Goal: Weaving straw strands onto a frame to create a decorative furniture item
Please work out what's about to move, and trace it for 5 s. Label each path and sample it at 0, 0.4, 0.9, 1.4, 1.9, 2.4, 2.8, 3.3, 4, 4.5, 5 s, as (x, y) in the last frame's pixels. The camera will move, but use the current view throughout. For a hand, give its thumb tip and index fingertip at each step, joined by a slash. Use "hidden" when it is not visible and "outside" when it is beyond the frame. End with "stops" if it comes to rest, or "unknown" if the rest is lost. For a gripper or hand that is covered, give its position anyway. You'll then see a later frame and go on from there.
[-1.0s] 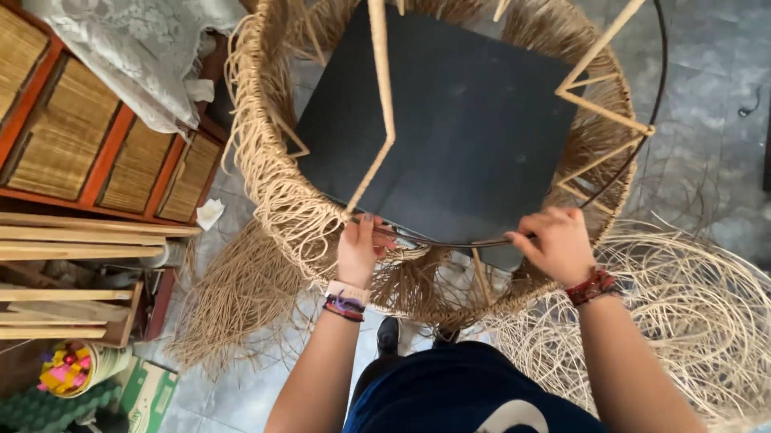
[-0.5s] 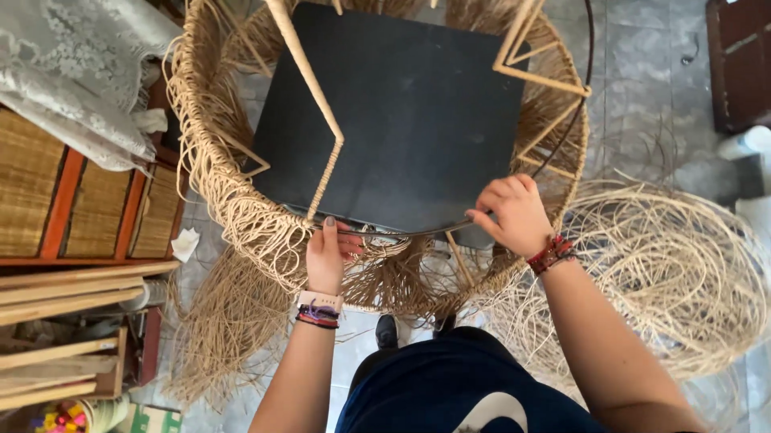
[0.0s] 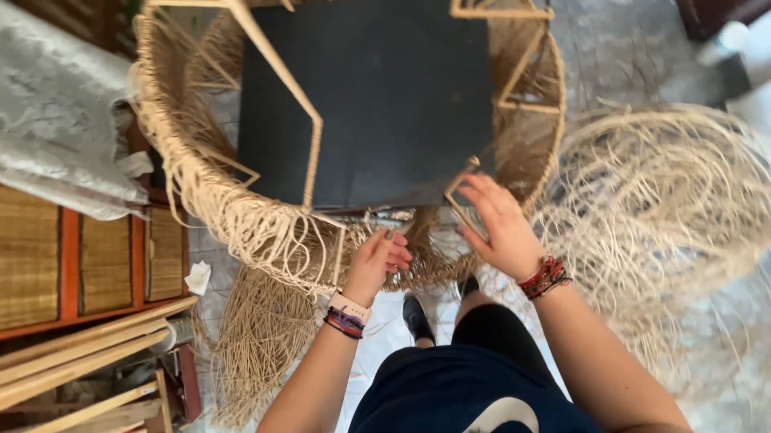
left hand: (389, 232)/(404, 242) (463, 270)/(471, 281) (609, 322)/(612, 332) outside (733, 399)/(741, 402) outside (727, 237)/(733, 237) (756, 260)/outside outside outside outside
right hand: (459, 227)/(460, 189) (494, 289)/(493, 257) (618, 363)/(622, 332) outside (769, 432)/(758, 398) outside (727, 250)/(716, 244) outside outside outside outside

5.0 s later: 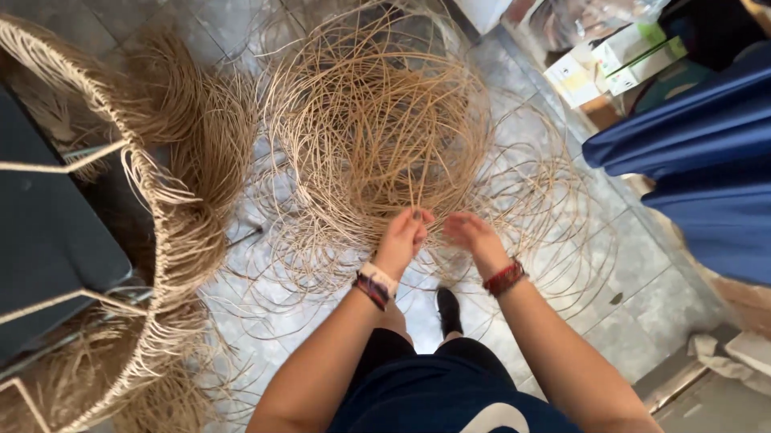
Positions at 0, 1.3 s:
small bunch of long straw strands: (418, 214) (507, 244)
left hand: (419, 214)/(431, 219) (481, 271)/(495, 283)
right hand: (462, 224)/(451, 215) (528, 218)/(523, 223)

